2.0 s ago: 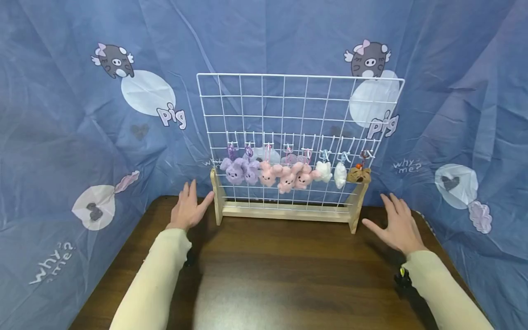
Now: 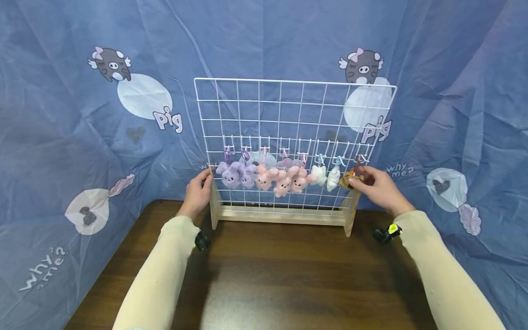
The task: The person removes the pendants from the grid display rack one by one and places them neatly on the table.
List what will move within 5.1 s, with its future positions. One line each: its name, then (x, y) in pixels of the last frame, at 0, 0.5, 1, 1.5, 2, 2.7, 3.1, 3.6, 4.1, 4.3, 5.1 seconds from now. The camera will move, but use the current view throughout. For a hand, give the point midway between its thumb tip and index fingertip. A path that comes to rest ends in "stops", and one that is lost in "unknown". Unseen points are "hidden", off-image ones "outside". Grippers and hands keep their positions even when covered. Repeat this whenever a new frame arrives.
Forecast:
brown capybara plush pendant: (349, 179) (344, 182) (345, 183) (347, 187) (350, 187) (355, 183) (349, 193) (340, 207) (333, 222) (332, 227) (326, 243)
right hand: (345, 175) (343, 179) (342, 176) (343, 180) (347, 180) (355, 176) (349, 186) (340, 200) (335, 215) (333, 220) (327, 238)

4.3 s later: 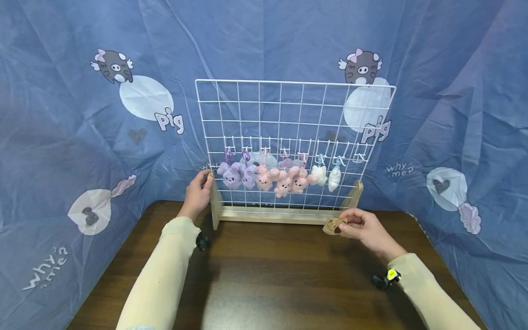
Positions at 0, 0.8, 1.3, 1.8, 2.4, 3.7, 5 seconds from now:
brown capybara plush pendant: (332, 226) (327, 242) (323, 253) (326, 255) stops
right hand: (334, 220) (328, 238) (324, 246) (324, 246) (325, 239) (338, 186) (330, 173)

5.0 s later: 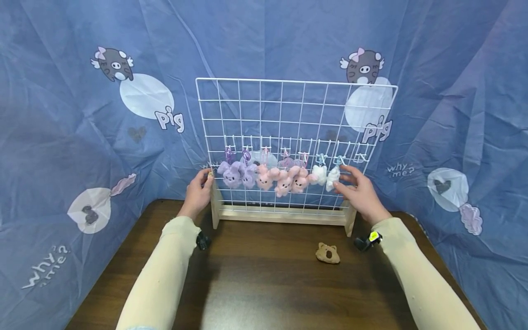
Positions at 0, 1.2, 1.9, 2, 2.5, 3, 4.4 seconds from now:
white bear plush pendant: (332, 179) (331, 182) (334, 185) (333, 186) (335, 187) (331, 188) (309, 213)
right hand: (331, 173) (327, 176) (329, 180) (328, 181) (329, 183) (326, 184) (305, 207)

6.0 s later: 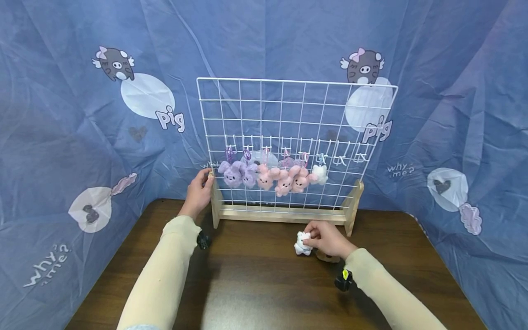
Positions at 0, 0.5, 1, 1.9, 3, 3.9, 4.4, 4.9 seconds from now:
white bear plush pendant: (319, 174) (319, 174) (319, 174) (319, 174) (319, 174) (314, 180) (312, 182) (317, 184)
right hand: (300, 235) (299, 234) (298, 235) (300, 227) (317, 178) (314, 178) (312, 180) (315, 175)

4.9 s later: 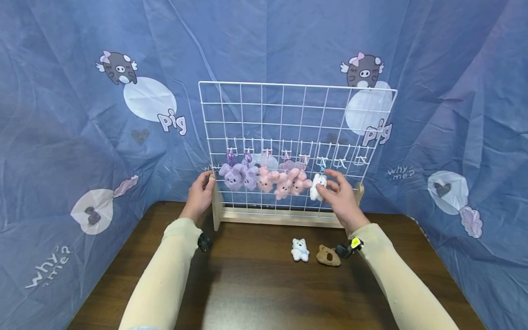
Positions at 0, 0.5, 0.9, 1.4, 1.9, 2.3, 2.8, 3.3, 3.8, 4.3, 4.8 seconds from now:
white bear plush pendant: (318, 187) (318, 190) (318, 191) (319, 192) (310, 195) (299, 202) (291, 212) (288, 218) (285, 225) (281, 234) (279, 242)
right hand: (315, 177) (314, 184) (316, 186) (315, 186) (308, 190) (299, 196) (290, 205) (288, 210) (284, 218) (281, 225) (278, 234)

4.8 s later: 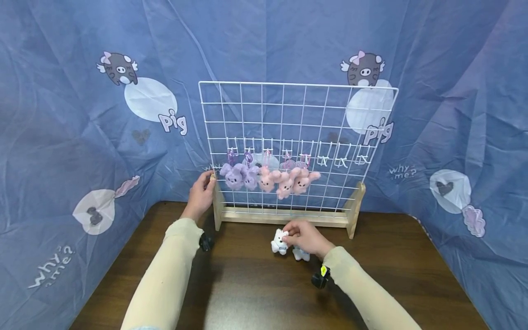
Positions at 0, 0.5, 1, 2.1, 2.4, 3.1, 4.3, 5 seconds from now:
pink bunny plush pendant: (302, 182) (302, 182) (302, 182) (302, 182) (302, 182) (299, 184) (295, 186) (295, 195)
right hand: (279, 233) (279, 237) (279, 236) (300, 195) (306, 184) (304, 181) (295, 182) (295, 187)

